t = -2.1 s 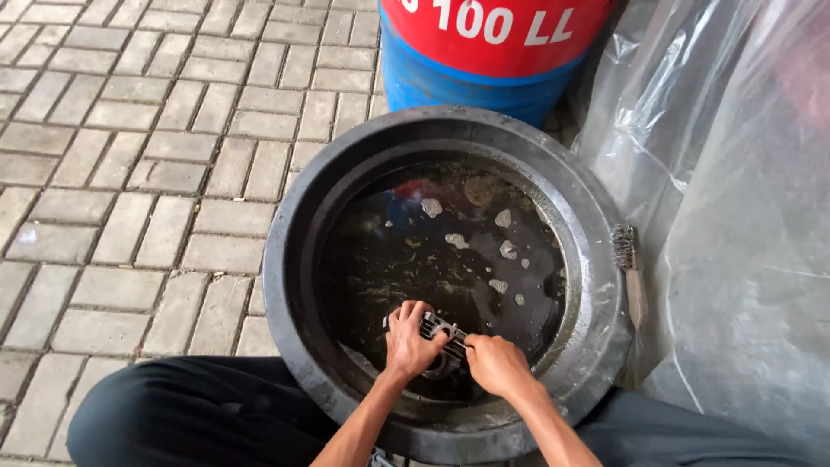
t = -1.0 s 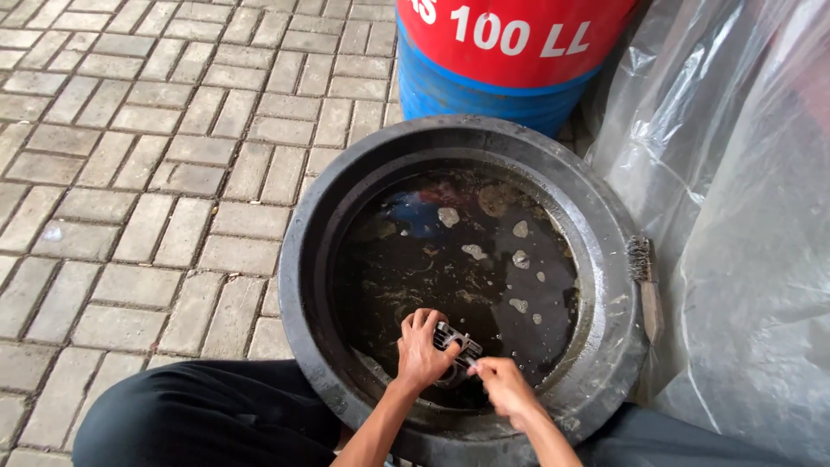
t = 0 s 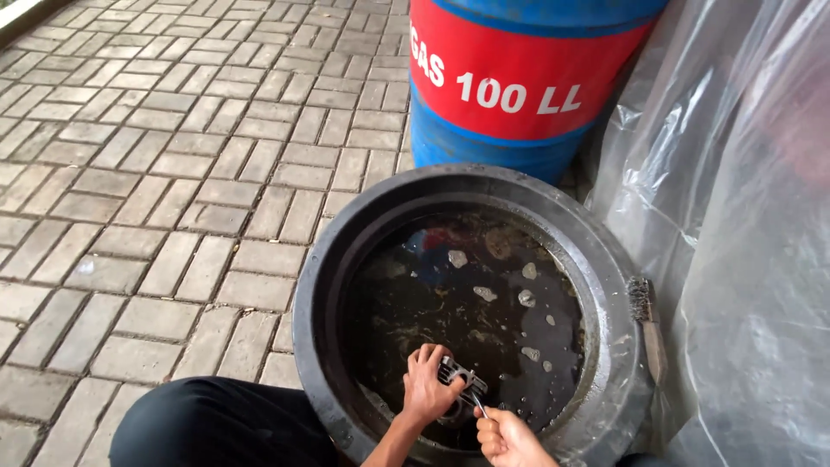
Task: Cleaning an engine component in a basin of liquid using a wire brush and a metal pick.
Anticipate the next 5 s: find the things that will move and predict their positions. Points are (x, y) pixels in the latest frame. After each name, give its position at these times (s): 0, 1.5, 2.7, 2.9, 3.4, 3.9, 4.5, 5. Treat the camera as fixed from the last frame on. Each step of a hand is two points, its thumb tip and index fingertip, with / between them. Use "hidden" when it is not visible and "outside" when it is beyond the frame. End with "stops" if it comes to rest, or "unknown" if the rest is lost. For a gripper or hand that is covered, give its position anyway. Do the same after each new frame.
finned metal engine cylinder head: (458, 388) (453, 396) (455, 389) (450, 383) (435, 377) (438, 381) (448, 381) (448, 381)
thin toothbrush-like cleaning pick: (480, 407) (470, 404) (493, 380) (515, 352) (535, 349) (523, 366) (511, 385) (516, 387)
left hand: (458, 383)/(450, 361) (455, 390)/(449, 367) (453, 378)/(445, 354) (447, 369)/(438, 351) (429, 361)/(422, 347) (431, 365)/(423, 349) (448, 371)/(437, 350) (450, 374)/(436, 351)
right hand: (485, 409)/(482, 414) (479, 413)/(476, 415) (506, 390)/(492, 392) (523, 364)/(500, 353) (545, 361)/(527, 352) (517, 387)/(513, 390) (493, 380)/(480, 378) (501, 393)/(480, 386)

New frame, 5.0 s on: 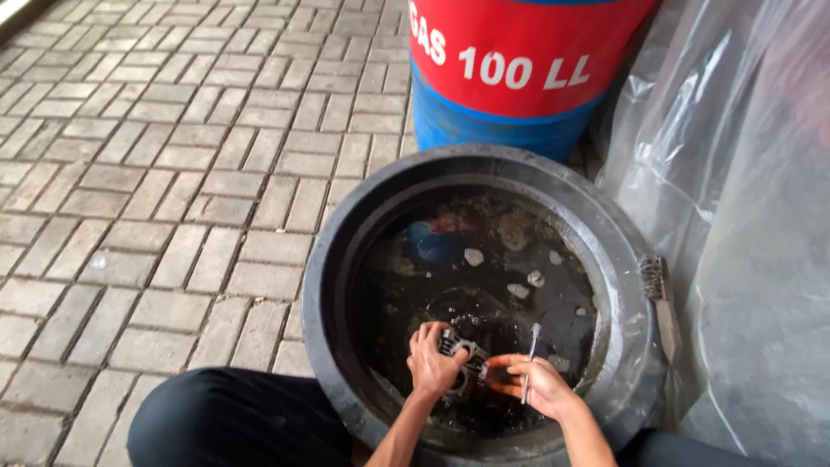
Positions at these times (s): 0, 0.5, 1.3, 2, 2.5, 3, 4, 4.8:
thin toothbrush-like cleaning pick: (529, 365) (522, 360) (527, 352) (531, 361) (527, 366) (528, 359) (521, 350) (503, 360)
left hand: (463, 353)/(448, 330) (477, 356)/(463, 338) (476, 355)/(462, 334) (471, 354)/(458, 331) (468, 349)/(455, 329) (471, 350)/(456, 332) (473, 356)/(456, 323) (437, 331)/(437, 329)
right hand: (514, 371)/(492, 364) (518, 376)/(516, 391) (516, 376)/(498, 372) (534, 378)/(533, 386) (535, 384)/(533, 386) (524, 372)/(519, 378) (509, 363)/(498, 363) (488, 354)/(480, 338)

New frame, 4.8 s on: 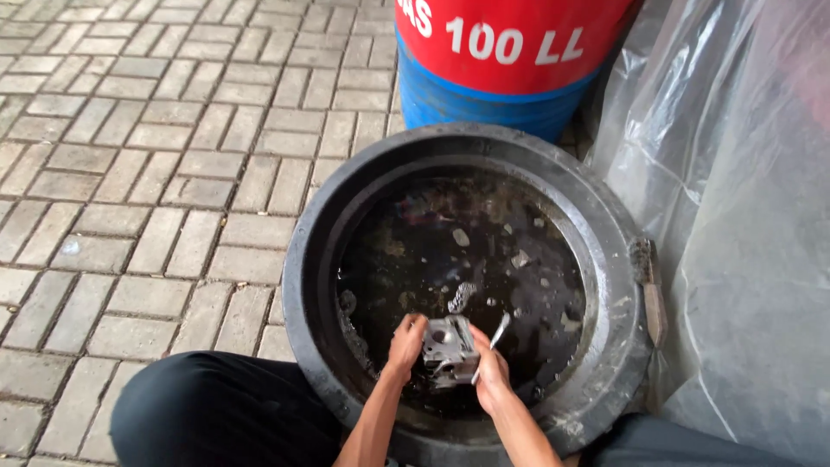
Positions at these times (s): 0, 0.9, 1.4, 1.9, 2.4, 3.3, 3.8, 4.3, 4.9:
finned metal engine cylinder head: (449, 350) (452, 298) (457, 297) (457, 296) (436, 340) (431, 356) stops
thin toothbrush-like cleaning pick: (489, 349) (517, 313) (528, 313) (529, 311) (489, 326) (480, 348) (481, 346) (459, 337) (497, 335)
left hand: (423, 321)/(423, 319) (388, 270)/(419, 254) (409, 279)/(436, 259) (402, 281)/(439, 263) (397, 302)/(411, 314) (405, 309)/(399, 337) (434, 328)/(404, 322) stops
right hand: (475, 343)/(467, 327) (499, 302)/(497, 283) (507, 306)/(501, 284) (511, 305)/(503, 290) (475, 319)/(454, 323) (467, 336)/(453, 344) (466, 339)/(452, 338) (464, 347)/(447, 350) (493, 338)/(478, 334)

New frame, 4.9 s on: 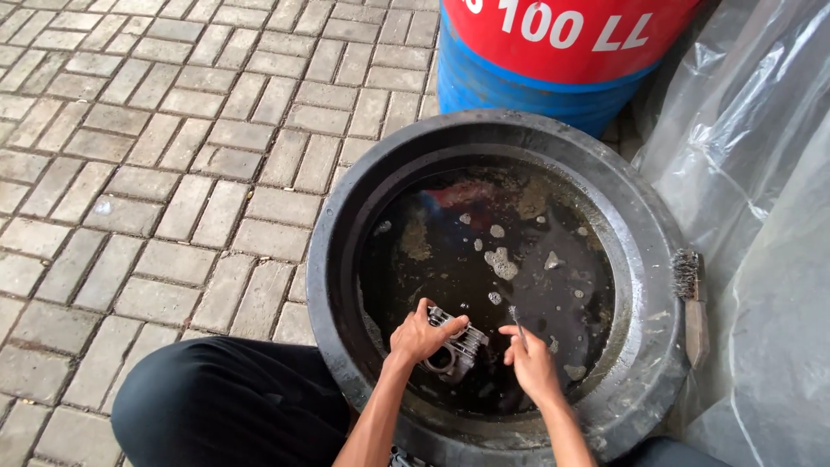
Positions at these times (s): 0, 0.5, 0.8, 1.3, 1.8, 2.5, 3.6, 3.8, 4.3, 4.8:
finned metal engine cylinder head: (453, 345) (453, 345) (454, 345) (455, 344) (457, 344) (457, 348) (455, 352) (456, 353) (453, 364) (455, 360)
thin toothbrush-like cleaning pick: (521, 333) (504, 335) (522, 355) (511, 357) (508, 363) (498, 363) (486, 346) (484, 347) (484, 361) (481, 356)
left hand: (464, 323)/(430, 310) (463, 319)/(428, 310) (464, 321)/(429, 309) (465, 321)/(430, 308) (472, 320)/(433, 308) (470, 326)/(435, 313) (475, 332)/(440, 312) (476, 336)/(439, 305) (466, 358)/(440, 326) (465, 349)/(441, 323)
right hand: (517, 337)/(501, 330) (498, 340)/(488, 349) (528, 359)/(520, 354) (515, 360)/(510, 360) (523, 368)/(521, 382) (504, 371)/(498, 359) (491, 363)/(489, 369) (494, 366)/(490, 371) (500, 374)/(495, 378) (495, 366)/(488, 366)

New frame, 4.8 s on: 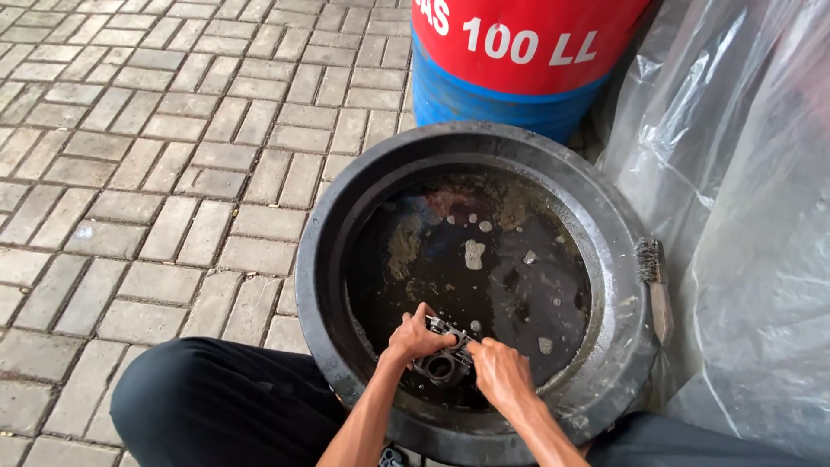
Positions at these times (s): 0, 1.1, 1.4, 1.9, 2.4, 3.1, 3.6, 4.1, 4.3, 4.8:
finned metal engine cylinder head: (444, 353) (443, 354) (446, 353) (443, 339) (443, 335) (442, 345) stops
thin toothbrush-like cleaning pick: (468, 346) (473, 366) (475, 361) (477, 334) (471, 330) (467, 339) (467, 343) (462, 348) (459, 357) (466, 341)
right hand: (481, 355)/(475, 356) (481, 372)/(474, 363) (489, 372)/(475, 361) (488, 344)/(482, 344) (487, 340)/(476, 335) (481, 346)/(479, 355) (482, 355)/(473, 348) (477, 360)/(470, 354) (471, 364)/(464, 361) (485, 357)/(475, 349)

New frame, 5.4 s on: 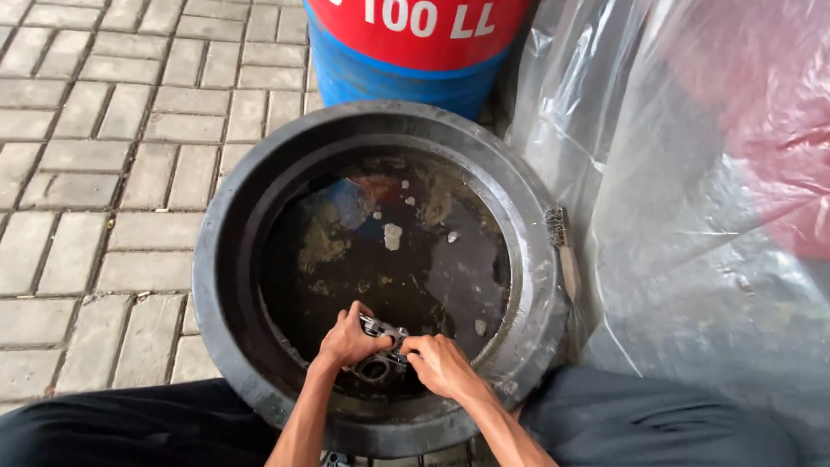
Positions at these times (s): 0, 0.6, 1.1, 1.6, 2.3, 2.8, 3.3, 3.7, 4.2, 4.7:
thin toothbrush-like cleaning pick: (399, 355) (405, 351) (402, 356) (408, 345) (429, 361) (407, 357) (408, 350) (417, 358) (412, 350) (413, 357)
right hand: (417, 359)/(408, 355) (421, 356)/(412, 351) (418, 361)/(408, 355) (421, 354)/(411, 346) (420, 348)/(409, 344) (416, 358)/(407, 362) (421, 361)/(421, 368) (419, 364)/(422, 365) (419, 356)/(423, 375) (418, 353)/(411, 358)

